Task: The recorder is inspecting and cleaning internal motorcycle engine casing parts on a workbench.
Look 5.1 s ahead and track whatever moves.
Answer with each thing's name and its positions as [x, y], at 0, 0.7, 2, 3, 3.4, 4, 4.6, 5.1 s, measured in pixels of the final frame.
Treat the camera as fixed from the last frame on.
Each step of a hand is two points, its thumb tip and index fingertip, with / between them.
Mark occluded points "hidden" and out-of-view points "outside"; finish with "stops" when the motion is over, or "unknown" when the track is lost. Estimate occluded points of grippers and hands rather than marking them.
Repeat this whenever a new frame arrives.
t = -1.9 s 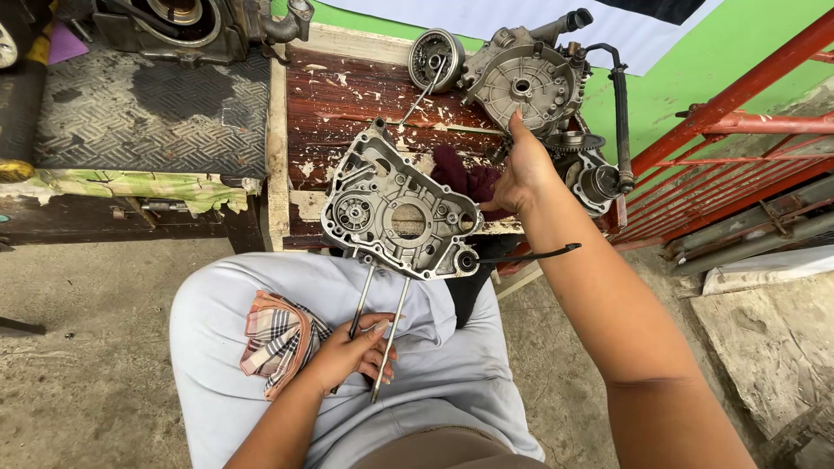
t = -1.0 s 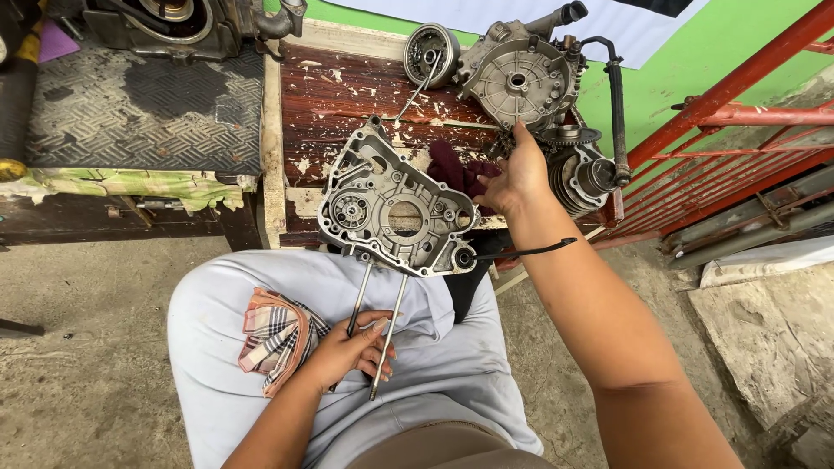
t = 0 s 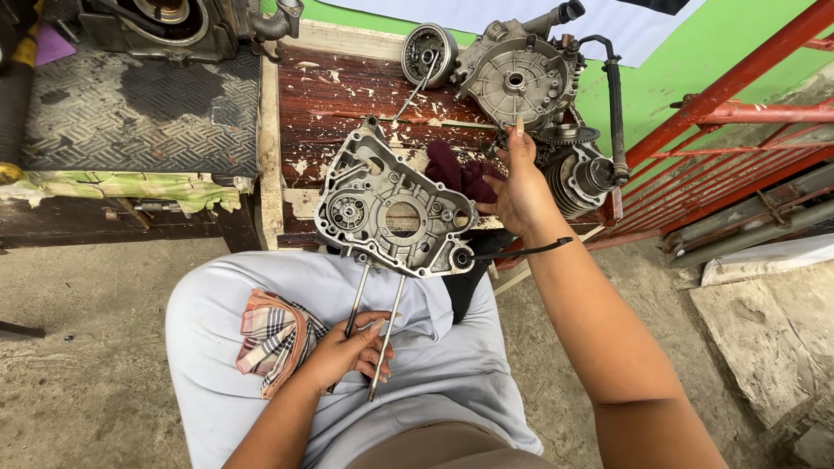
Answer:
right hand: [522, 132]/[513, 126] [499, 101]/[499, 117] [489, 101]/[502, 123] [523, 135]/[517, 146] [537, 128]/[527, 137] [520, 115]/[521, 129] [507, 103]/[511, 134] [502, 105]/[510, 138]

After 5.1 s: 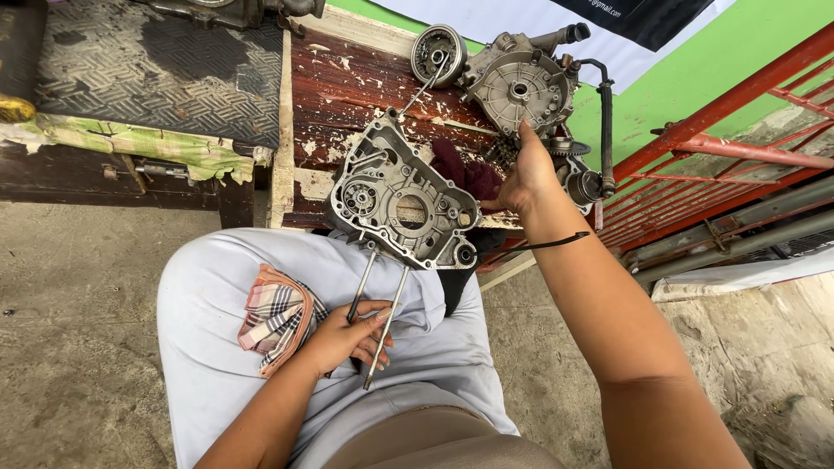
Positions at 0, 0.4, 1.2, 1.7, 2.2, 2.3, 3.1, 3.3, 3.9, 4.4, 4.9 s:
right hand: [524, 113]/[523, 146] [533, 123]/[531, 149] [529, 152]/[527, 146] [529, 146]/[526, 142] [508, 117]/[517, 130] [504, 110]/[517, 124] [530, 118]/[538, 146] [531, 121]/[537, 144] [506, 150]/[506, 131] [508, 126]/[513, 128] [528, 119]/[523, 151]

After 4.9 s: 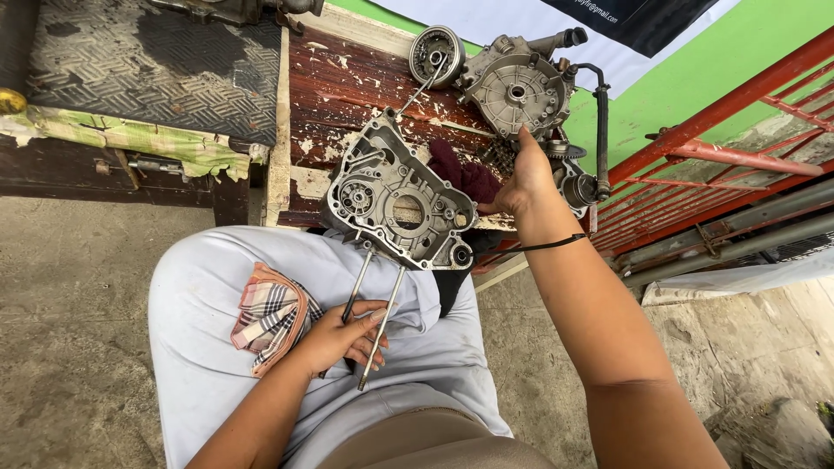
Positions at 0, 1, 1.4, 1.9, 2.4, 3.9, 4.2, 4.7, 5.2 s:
right hand: [526, 121]/[521, 153] [518, 129]/[520, 130] [492, 158]/[496, 133] [482, 168]/[483, 158] [485, 202]/[482, 200] [489, 217]/[491, 204] [490, 212]/[489, 204] [494, 206]/[492, 205] [502, 190]/[502, 185]

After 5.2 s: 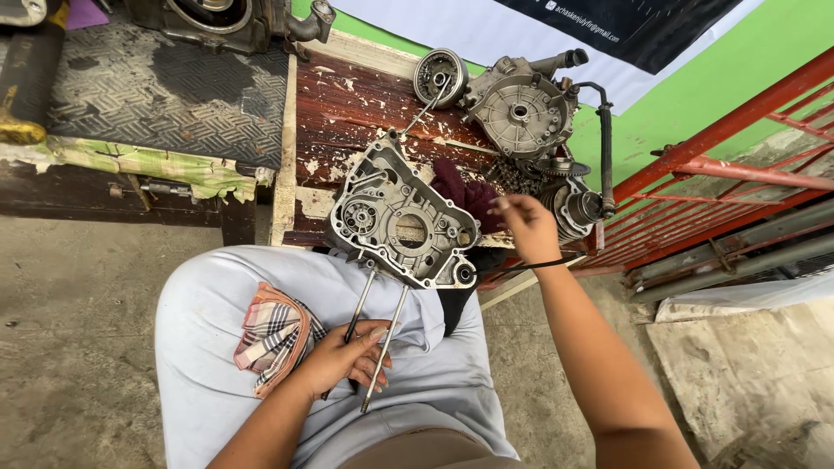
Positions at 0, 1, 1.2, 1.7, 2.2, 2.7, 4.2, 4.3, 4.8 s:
right hand: [503, 206]/[502, 201] [532, 148]/[515, 168] [525, 140]/[512, 171] [517, 140]/[506, 167] [522, 139]/[514, 164] [533, 153]/[516, 174] [494, 204]/[516, 168] [495, 198]/[519, 167] [490, 169]/[511, 155]

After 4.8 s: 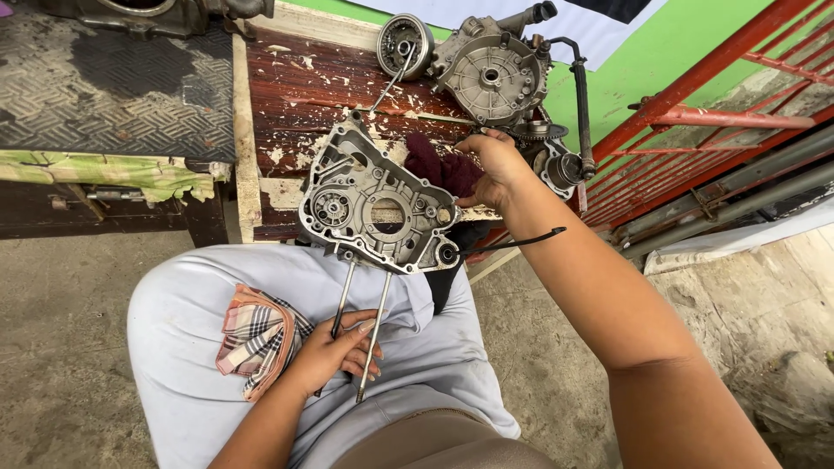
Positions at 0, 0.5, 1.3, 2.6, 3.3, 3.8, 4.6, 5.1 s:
right hand: [463, 147]/[484, 130] [467, 140]/[469, 136] [467, 143]/[490, 129] [472, 187]/[474, 136] [455, 137]/[487, 125] [483, 155]/[502, 158] [466, 194]/[494, 159] [464, 197]/[491, 161]

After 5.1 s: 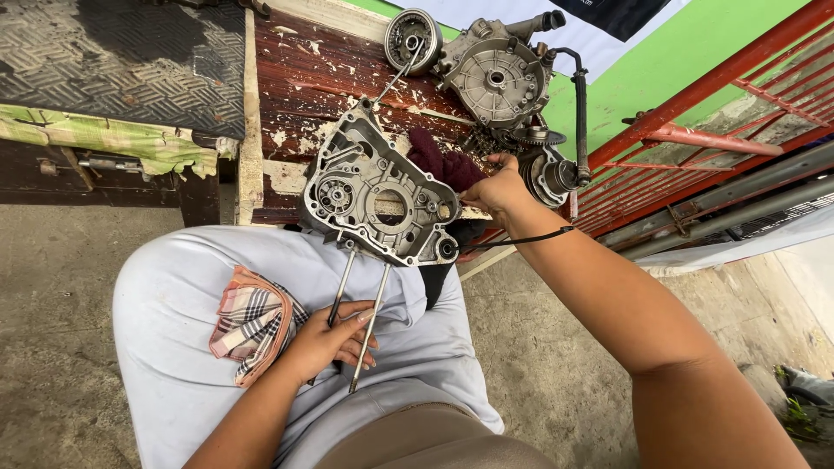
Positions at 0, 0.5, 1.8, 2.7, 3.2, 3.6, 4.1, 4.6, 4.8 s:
right hand: [465, 196]/[493, 162] [463, 195]/[492, 163] [469, 181]/[495, 158] [466, 142]/[486, 131] [469, 137]/[484, 139] [478, 147]/[496, 146] [472, 185]/[496, 150] [471, 179]/[494, 150] [470, 162]/[491, 142]

